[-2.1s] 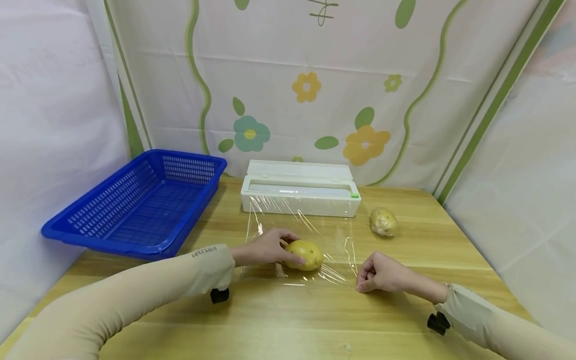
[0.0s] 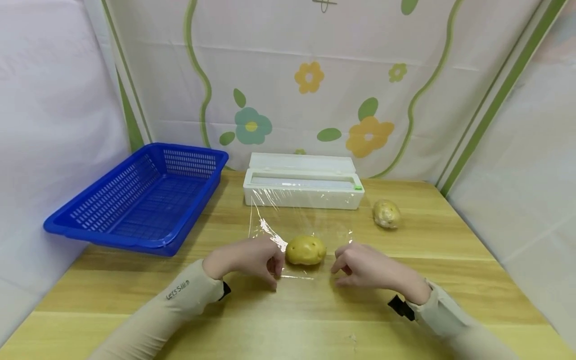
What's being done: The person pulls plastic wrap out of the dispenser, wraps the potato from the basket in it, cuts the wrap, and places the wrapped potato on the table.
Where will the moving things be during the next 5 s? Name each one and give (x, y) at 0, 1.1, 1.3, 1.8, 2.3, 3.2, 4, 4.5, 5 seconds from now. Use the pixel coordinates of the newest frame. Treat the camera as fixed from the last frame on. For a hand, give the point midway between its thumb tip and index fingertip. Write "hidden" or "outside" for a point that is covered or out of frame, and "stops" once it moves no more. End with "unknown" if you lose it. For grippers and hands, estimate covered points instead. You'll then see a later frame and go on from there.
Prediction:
smooth yellow potato: (306, 250) (306, 250) (306, 250) (306, 250) (306, 250) (306, 251) (306, 244) (305, 236) (303, 233)
sheet of clear plastic wrap: (302, 234) (303, 235) (302, 235) (302, 232) (302, 230) (302, 231) (301, 227) (300, 221) (300, 220)
left hand: (275, 286) (274, 281) (274, 281) (273, 270) (272, 263) (302, 261) (301, 247) (300, 230) (298, 226)
right hand: (336, 285) (339, 280) (341, 282) (338, 278) (338, 272) (337, 267) (337, 258) (316, 257) (312, 240)

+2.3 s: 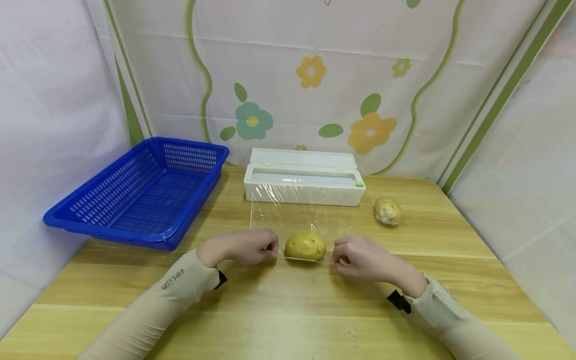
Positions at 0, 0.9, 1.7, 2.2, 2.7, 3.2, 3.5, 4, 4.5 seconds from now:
smooth yellow potato: (306, 246) (306, 247) (306, 241) (306, 232) (304, 229) (303, 222) (303, 220) (304, 217) (307, 215)
sheet of clear plastic wrap: (302, 226) (303, 227) (301, 223) (300, 217) (300, 216) (301, 212) (301, 212) (303, 208) (305, 207)
left hand: (272, 258) (302, 257) (301, 243) (300, 226) (299, 222) (295, 212) (295, 206) (296, 221) (299, 215)
right hand: (339, 268) (338, 263) (338, 254) (316, 254) (312, 237) (312, 227) (311, 223) (309, 221) (308, 219)

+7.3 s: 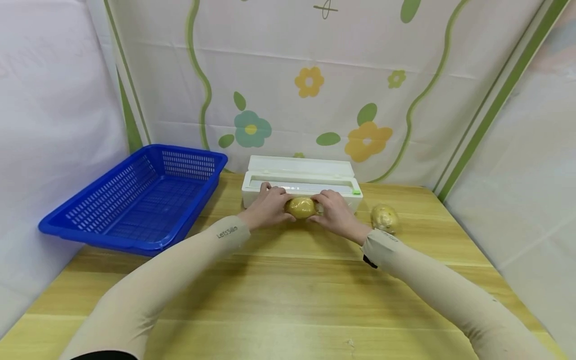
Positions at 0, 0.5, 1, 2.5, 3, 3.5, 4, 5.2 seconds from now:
smooth yellow potato: (301, 207) (302, 206) (301, 206) (301, 205) (300, 209) (302, 212) (303, 214) (307, 219)
sheet of clear plastic wrap: (301, 204) (302, 204) (301, 204) (300, 203) (300, 206) (302, 209) (305, 211) (328, 218)
left hand: (294, 211) (293, 211) (295, 210) (292, 208) (292, 215) (292, 217) (294, 216) (332, 201)
right hand: (310, 211) (307, 211) (306, 213) (307, 209) (307, 216) (311, 218) (334, 202) (361, 196)

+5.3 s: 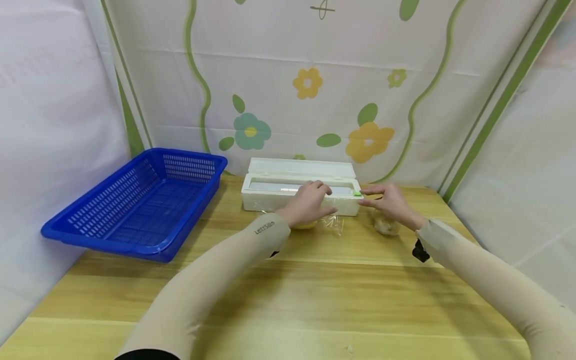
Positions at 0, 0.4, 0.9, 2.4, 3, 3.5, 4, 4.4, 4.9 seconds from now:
green slide cutter: (357, 194) (357, 194) (357, 194) (353, 193) (352, 193) (345, 194) (335, 193) (334, 194) (325, 193)
left hand: (334, 202) (350, 197) (357, 196) (357, 195) (352, 195) (344, 195) (334, 194) (334, 194) (324, 194)

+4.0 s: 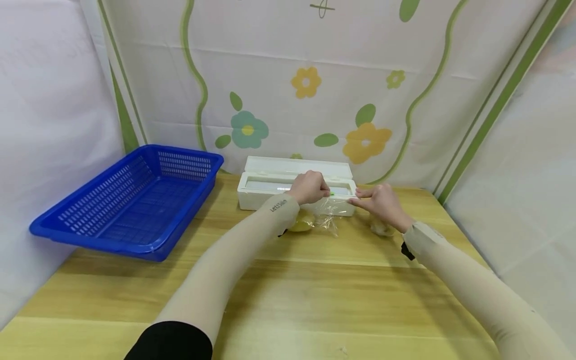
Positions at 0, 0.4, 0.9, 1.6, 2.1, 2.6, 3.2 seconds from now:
green slide cutter: (331, 194) (331, 194) (322, 193) (304, 192) (303, 192) (262, 189) (243, 185)
left hand: (331, 195) (331, 195) (320, 195) (304, 193) (303, 192) (261, 189) (236, 186)

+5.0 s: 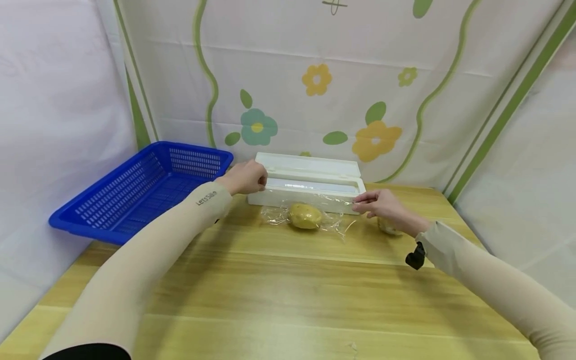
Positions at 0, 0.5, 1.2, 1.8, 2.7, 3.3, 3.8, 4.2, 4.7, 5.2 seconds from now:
sheet of clear plastic wrap: (306, 211) (305, 213) (304, 218) (304, 220) (307, 223) (306, 223) (306, 223) (309, 223) (307, 228) (304, 237)
left hand: (262, 189) (258, 201) (272, 210) (269, 212) (296, 214) (277, 210) (283, 218) (289, 205) (300, 213) (301, 221)
right hand: (355, 206) (351, 214) (338, 218) (334, 230) (331, 228) (327, 246) (323, 244) (327, 223) (313, 216) (312, 223)

